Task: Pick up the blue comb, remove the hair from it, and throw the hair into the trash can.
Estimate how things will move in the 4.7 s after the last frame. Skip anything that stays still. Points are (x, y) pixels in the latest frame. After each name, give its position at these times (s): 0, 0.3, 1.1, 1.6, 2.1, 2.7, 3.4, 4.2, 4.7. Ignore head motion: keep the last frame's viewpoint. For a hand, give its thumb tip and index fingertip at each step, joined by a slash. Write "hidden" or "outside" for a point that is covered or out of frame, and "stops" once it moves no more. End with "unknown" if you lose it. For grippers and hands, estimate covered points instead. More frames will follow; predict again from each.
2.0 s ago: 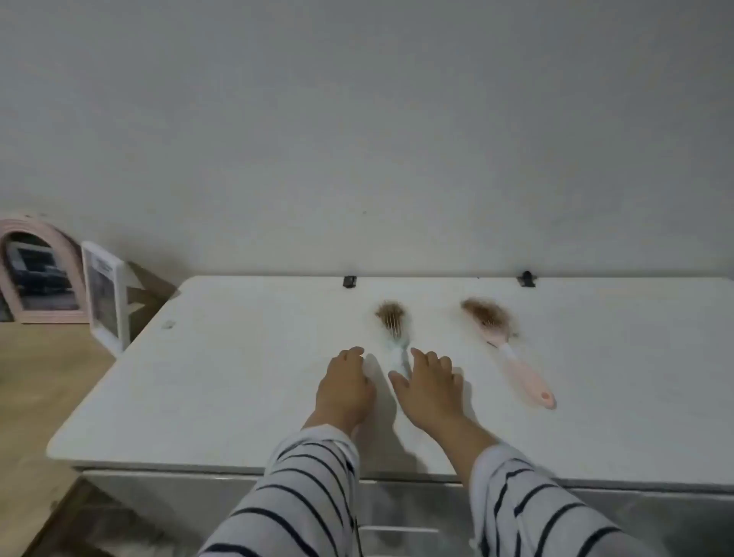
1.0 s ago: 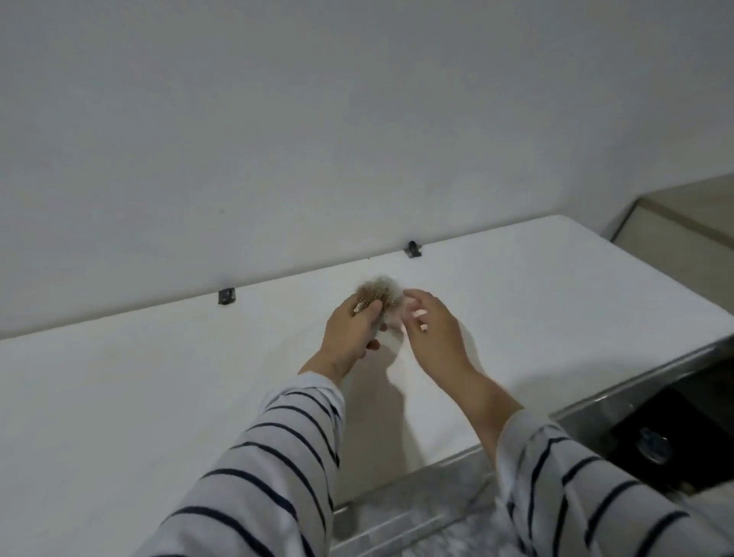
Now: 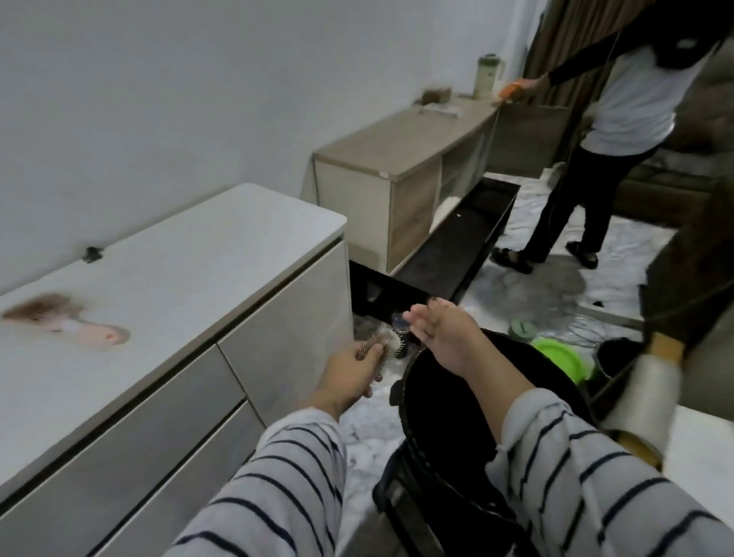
light blue hairbrush: (375, 355) (421, 365) (441, 352) (441, 335) (455, 360) (470, 363) (468, 358) (466, 356) (461, 348)
left hand: (380, 344)/(380, 365) (436, 349)/(431, 368) (461, 337)/(442, 360) (461, 320)/(441, 345) (466, 356)/(448, 356) (482, 360)/(472, 365) (480, 345)/(465, 362) (480, 338)/(460, 361) (467, 333)/(450, 342)
right hand: (429, 301)/(424, 302) (451, 342)/(449, 349) (479, 356)/(487, 371) (529, 390)/(539, 410) (525, 355)/(548, 335) (495, 357)/(494, 354) (505, 344)/(505, 348) (515, 355)/(517, 363) (537, 367)/(543, 357)

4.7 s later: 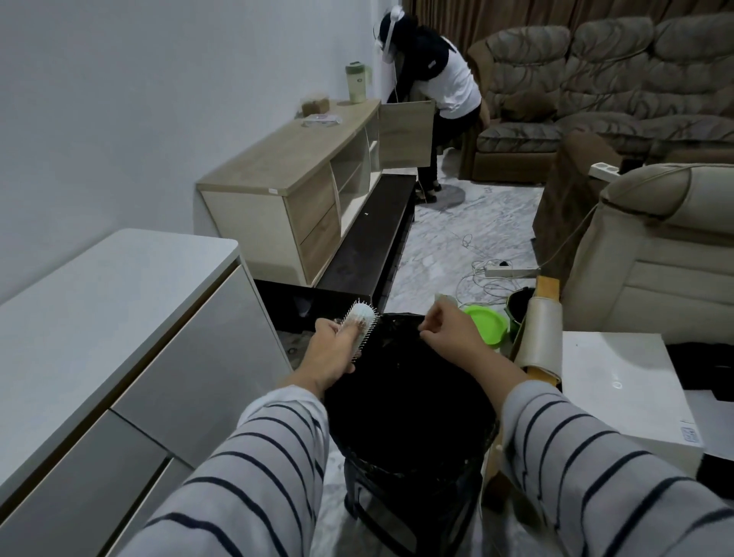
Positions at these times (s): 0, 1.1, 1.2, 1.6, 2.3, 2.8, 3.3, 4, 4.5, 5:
light blue hairbrush: (353, 336) (366, 338) (365, 337) (370, 336) (365, 332) (362, 327) (362, 325) (360, 334) (370, 329) (365, 327)
left hand: (355, 321)/(343, 334) (365, 320)/(355, 332) (361, 322)/(352, 331) (366, 319)/(358, 328) (363, 319)/(354, 326) (364, 308)/(353, 322) (360, 306)/(351, 319) (352, 314)/(352, 324) (370, 305)/(363, 323) (362, 305)/(359, 320)
right hand: (423, 334)/(425, 324) (400, 281)/(405, 288) (395, 290)/(400, 297) (378, 324)/(385, 324) (396, 284)/(393, 287) (384, 300)/(384, 303) (397, 303)/(391, 308) (405, 327)/(403, 320) (377, 322)/(384, 324) (389, 291)/(387, 298)

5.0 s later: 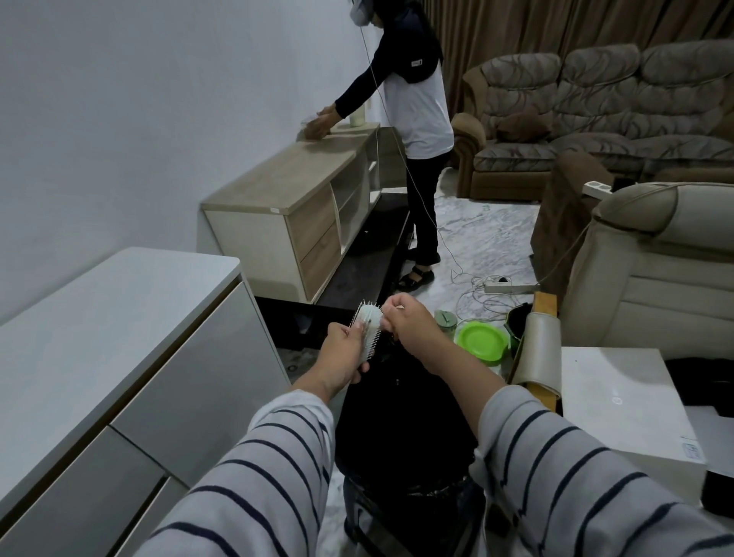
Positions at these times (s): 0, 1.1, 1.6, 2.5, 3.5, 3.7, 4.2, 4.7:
light blue hairbrush: (362, 342) (367, 350) (346, 338) (358, 374) (365, 364) (366, 361) (370, 366) (370, 358)
left hand: (360, 320)/(357, 335) (365, 337)/(364, 348) (342, 325)/(342, 338) (368, 360)/(361, 350) (382, 357)/(386, 352) (373, 361)/(379, 348) (385, 351)/(385, 365) (376, 346)/(376, 351)
right hand: (386, 307)/(384, 313) (401, 337)/(399, 338) (441, 358)/(440, 358) (427, 335)/(411, 318) (381, 342)/(378, 345) (390, 319)/(383, 324) (384, 337)/(380, 347) (391, 312)/(380, 319)

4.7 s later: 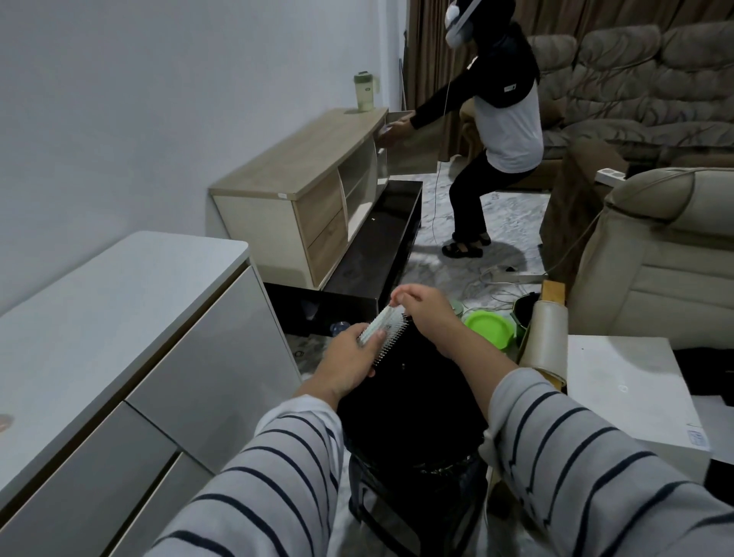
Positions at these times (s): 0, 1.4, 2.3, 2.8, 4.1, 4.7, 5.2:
light blue hairbrush: (377, 340) (365, 335) (373, 330) (377, 319) (368, 315) (382, 307) (361, 311)
left hand: (383, 328)/(384, 333) (364, 318)/(371, 324) (375, 314)/(381, 326) (382, 308)/(383, 316) (367, 305)/(367, 313) (391, 295)/(382, 305) (366, 296)/(360, 309)
right hand: (398, 295)/(388, 301) (420, 319)/(429, 333) (394, 312)/(393, 315) (394, 295)/(395, 297) (418, 303)/(422, 312) (400, 295)/(394, 313) (428, 278)/(426, 292)

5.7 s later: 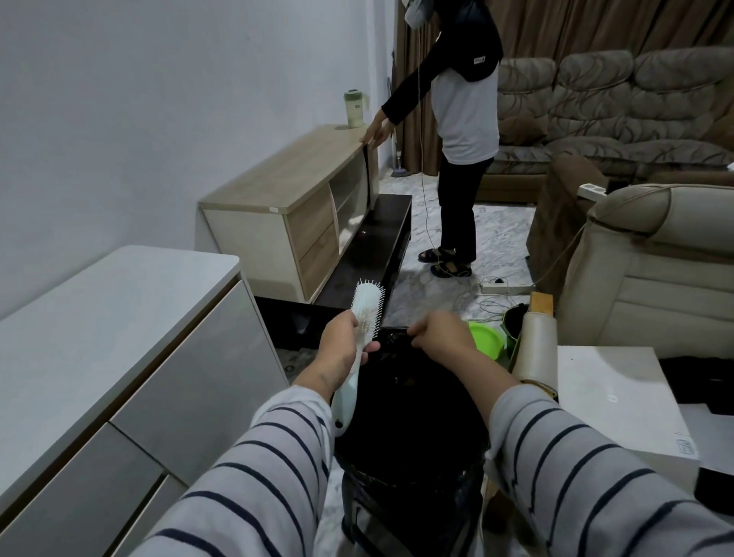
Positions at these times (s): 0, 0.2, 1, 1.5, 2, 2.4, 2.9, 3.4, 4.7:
light blue hairbrush: (357, 350) (364, 349) (371, 344) (367, 345) (365, 340) (367, 342) (365, 345) (359, 344) (380, 322)
left hand: (353, 325)/(367, 324) (357, 324)/(377, 319) (385, 334)/(399, 296) (378, 341)/(393, 298) (363, 308)/(381, 295) (365, 306)/(386, 302) (359, 308)/(375, 289) (357, 307)/(372, 308) (379, 297)/(396, 308)
right hand: (418, 342)/(404, 338) (395, 306)/(402, 312) (393, 311)/(391, 306) (391, 293)/(386, 298) (390, 298)/(385, 298) (386, 314)/(386, 322) (408, 285)/(404, 289) (423, 326)/(419, 327) (396, 294)/(395, 293)

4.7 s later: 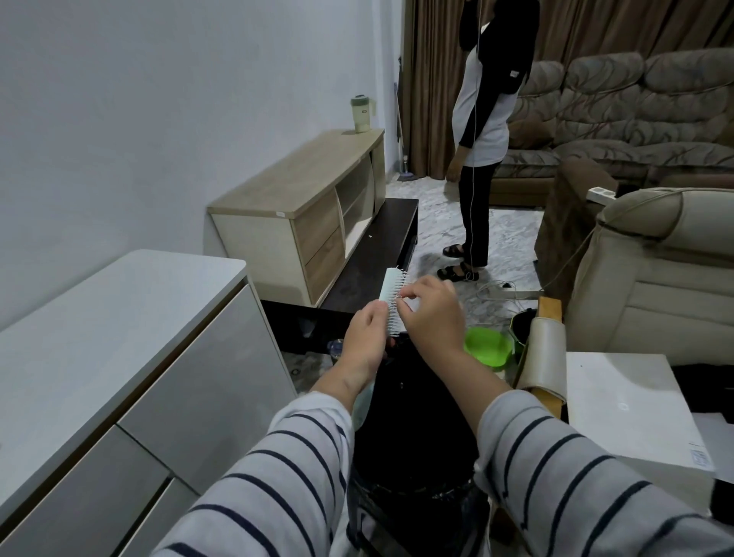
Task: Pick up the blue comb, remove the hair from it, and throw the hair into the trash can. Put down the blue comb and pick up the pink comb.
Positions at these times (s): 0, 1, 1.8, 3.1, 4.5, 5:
light blue hairbrush: (384, 327) (377, 337) (340, 348) outside outside outside
pink hairbrush: hidden hidden outside outside outside (214, 381)
left hand: (384, 302)/(400, 314) (369, 299)/(387, 308) (317, 314)/(314, 313) outside outside (179, 344)/(202, 351)
right hand: (401, 299)/(400, 298) (436, 304)/(434, 322) (352, 353)/(343, 379) outside outside (214, 357)/(241, 325)

